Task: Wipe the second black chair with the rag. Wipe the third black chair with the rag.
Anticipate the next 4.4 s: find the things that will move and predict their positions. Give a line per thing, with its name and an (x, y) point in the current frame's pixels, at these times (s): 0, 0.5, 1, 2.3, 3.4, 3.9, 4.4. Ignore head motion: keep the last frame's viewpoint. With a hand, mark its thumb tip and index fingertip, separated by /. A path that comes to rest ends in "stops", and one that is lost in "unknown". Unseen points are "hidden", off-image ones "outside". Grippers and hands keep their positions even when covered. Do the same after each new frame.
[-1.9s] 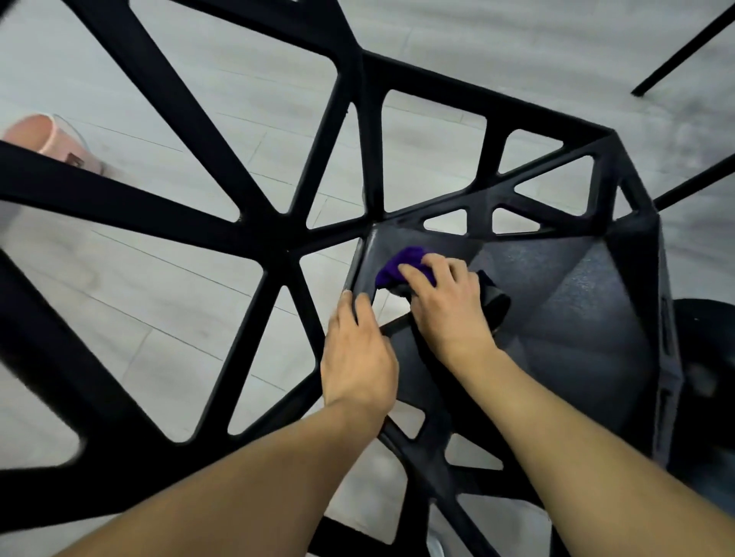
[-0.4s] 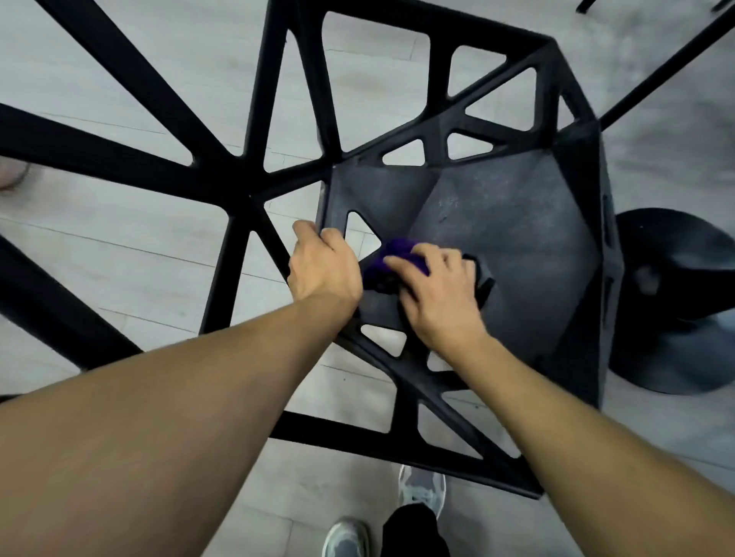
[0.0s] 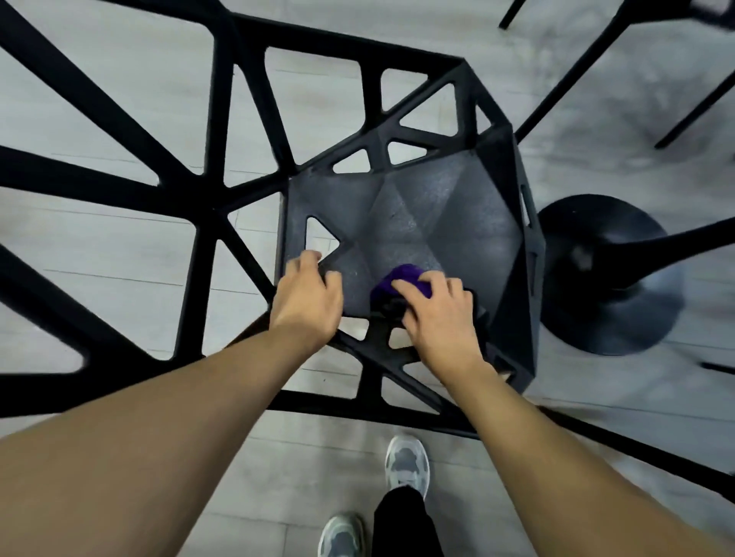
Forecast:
purple and grey rag: (411, 289) (536, 294) hidden hidden hidden outside outside
left hand: (330, 273)/(322, 261) (384, 377)/(384, 302) unknown
right hand: (410, 312)/(399, 284) (534, 344)/(549, 275) unknown

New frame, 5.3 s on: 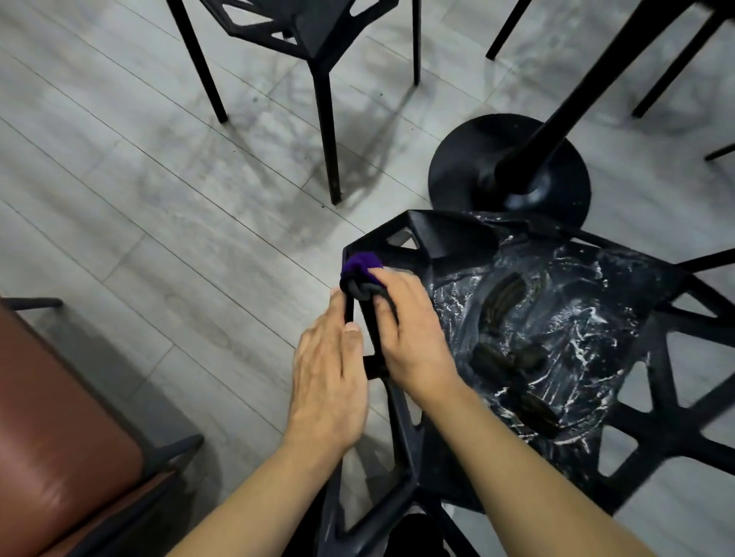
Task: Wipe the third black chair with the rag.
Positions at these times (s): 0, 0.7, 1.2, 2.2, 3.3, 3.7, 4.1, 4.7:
purple and grey rag: (365, 279) (438, 216) (431, 202) (440, 379) (548, 324) (514, 348) (706, 229) (641, 242)
left hand: (351, 326)/(342, 285) (392, 257)/(368, 223) (395, 262)/(366, 226) (385, 263)/(362, 227) (401, 285)/(396, 246) (487, 322)/(493, 284) (489, 331)/(510, 283) (493, 328)/(509, 281)
right hand: (383, 297)/(372, 268) (461, 229)/(466, 207) (433, 206)/(442, 195) (461, 407)/(439, 377) (567, 344)/(562, 307) (515, 376)/(510, 340) (706, 263)/(722, 229) (645, 254)/(655, 228)

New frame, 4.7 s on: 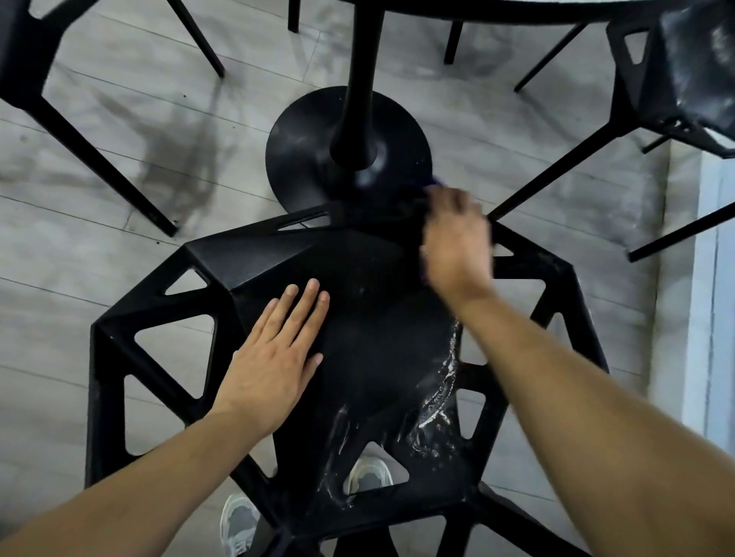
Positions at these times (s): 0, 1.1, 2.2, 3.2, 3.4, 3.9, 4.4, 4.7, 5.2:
purple and grey rag: (436, 207) (431, 241) (445, 241) (335, 431) (317, 483) (432, 465) (362, 358) (416, 434) (684, 410)
left hand: (318, 345)/(317, 292) (332, 389)/(319, 294) (338, 383)/(323, 289) (315, 356)/(323, 288) (324, 363)/(323, 287) (332, 369)/(327, 287) (320, 366)/(328, 288) (328, 376)/(331, 291) (377, 375)/(390, 302)
right hand: (442, 218)/(443, 189) (434, 276)/(437, 231) (443, 278)/(451, 239) (336, 485)/(310, 450) (355, 521)/(320, 508) (458, 486)/(430, 466) (361, 410)/(351, 370) (425, 463)/(417, 429) (662, 427)/(687, 390)

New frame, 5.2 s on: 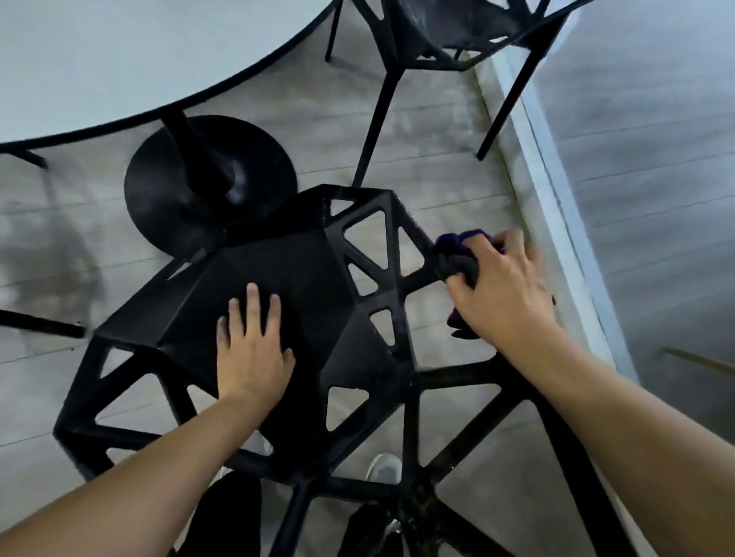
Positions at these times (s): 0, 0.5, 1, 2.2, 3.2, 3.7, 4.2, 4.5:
purple and grey rag: (465, 262) (437, 235) (369, 171) (222, 238) (296, 248) (307, 360) (211, 366) (112, 410)
left hand: (297, 347)/(278, 291) (321, 331)/(336, 262) (318, 329)/(336, 261) (217, 325)/(161, 253) (203, 291)/(204, 250) stops
right hand: (456, 279)/(465, 249) (435, 242)/(448, 230) (362, 172)/(370, 163) (205, 256)/(210, 234) (279, 273)/(303, 248) (298, 367)/(328, 352) (207, 371)/(222, 370) (75, 405)/(111, 405)

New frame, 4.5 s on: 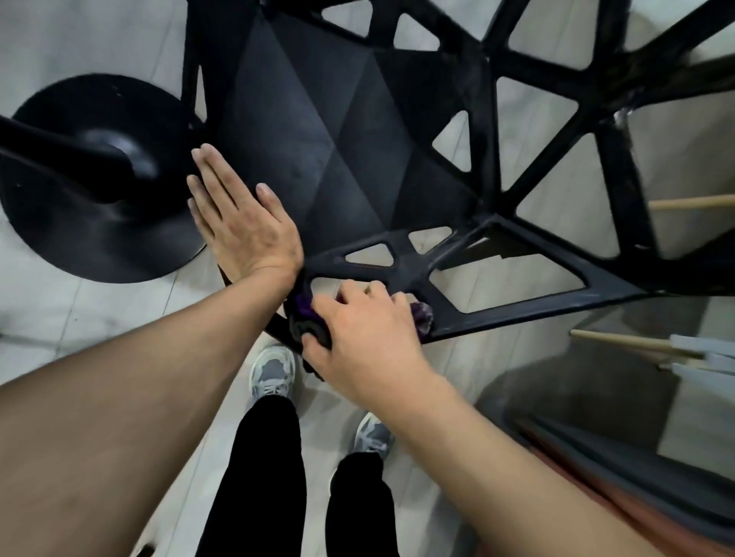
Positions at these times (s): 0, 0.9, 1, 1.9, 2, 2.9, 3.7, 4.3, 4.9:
purple and grey rag: (333, 316) (514, 214) (490, 234) (393, 260) (378, 256) (408, 155) (455, 83) (385, 10) (639, 79)
left hand: (255, 191)/(203, 158) (255, 191)/(202, 157) (256, 191)/(203, 157) (254, 191)/(202, 157) (255, 191)/(202, 157) (258, 190)/(203, 153) (347, 161)/(338, 105) (345, 162)/(336, 107) (351, 159)/(338, 105)
right hand: (309, 338)/(326, 317) (479, 216)/(480, 207) (457, 226)/(463, 218) (381, 260)/(371, 246) (372, 257)/(368, 243) (388, 187)/(390, 149) (444, 106)/(460, 61) (374, 40)/outside (582, 116)/(573, 98)

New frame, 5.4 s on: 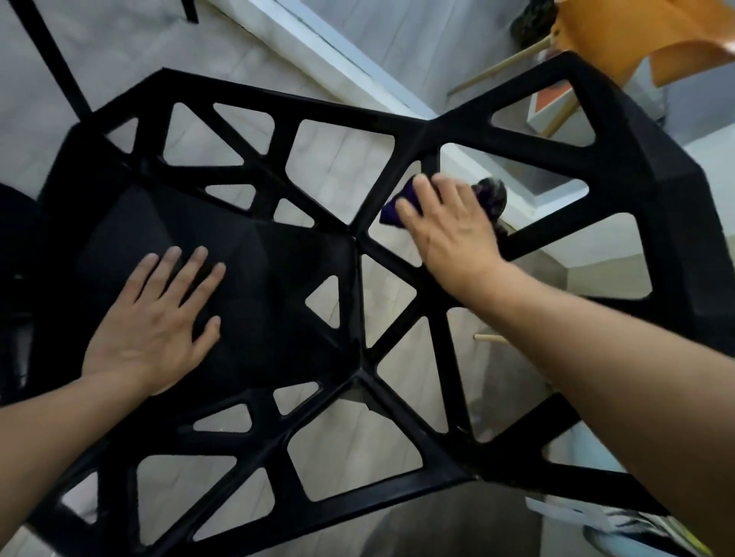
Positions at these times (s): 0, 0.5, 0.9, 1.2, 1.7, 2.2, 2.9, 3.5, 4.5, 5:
purple and grey rag: (442, 203) (456, 266) (560, 220) (499, 271) (507, 285) (480, 374) (412, 263) (343, 308) (383, 391) (295, 424)
right hand: (427, 229)/(418, 203) (443, 288)/(434, 274) (510, 261)/(506, 234) (469, 308)/(463, 303) (485, 309)/(471, 292) (440, 394)/(440, 382) (385, 274)/(379, 267) (344, 325)/(348, 291) (372, 401)/(372, 384) (279, 441)/(280, 416)

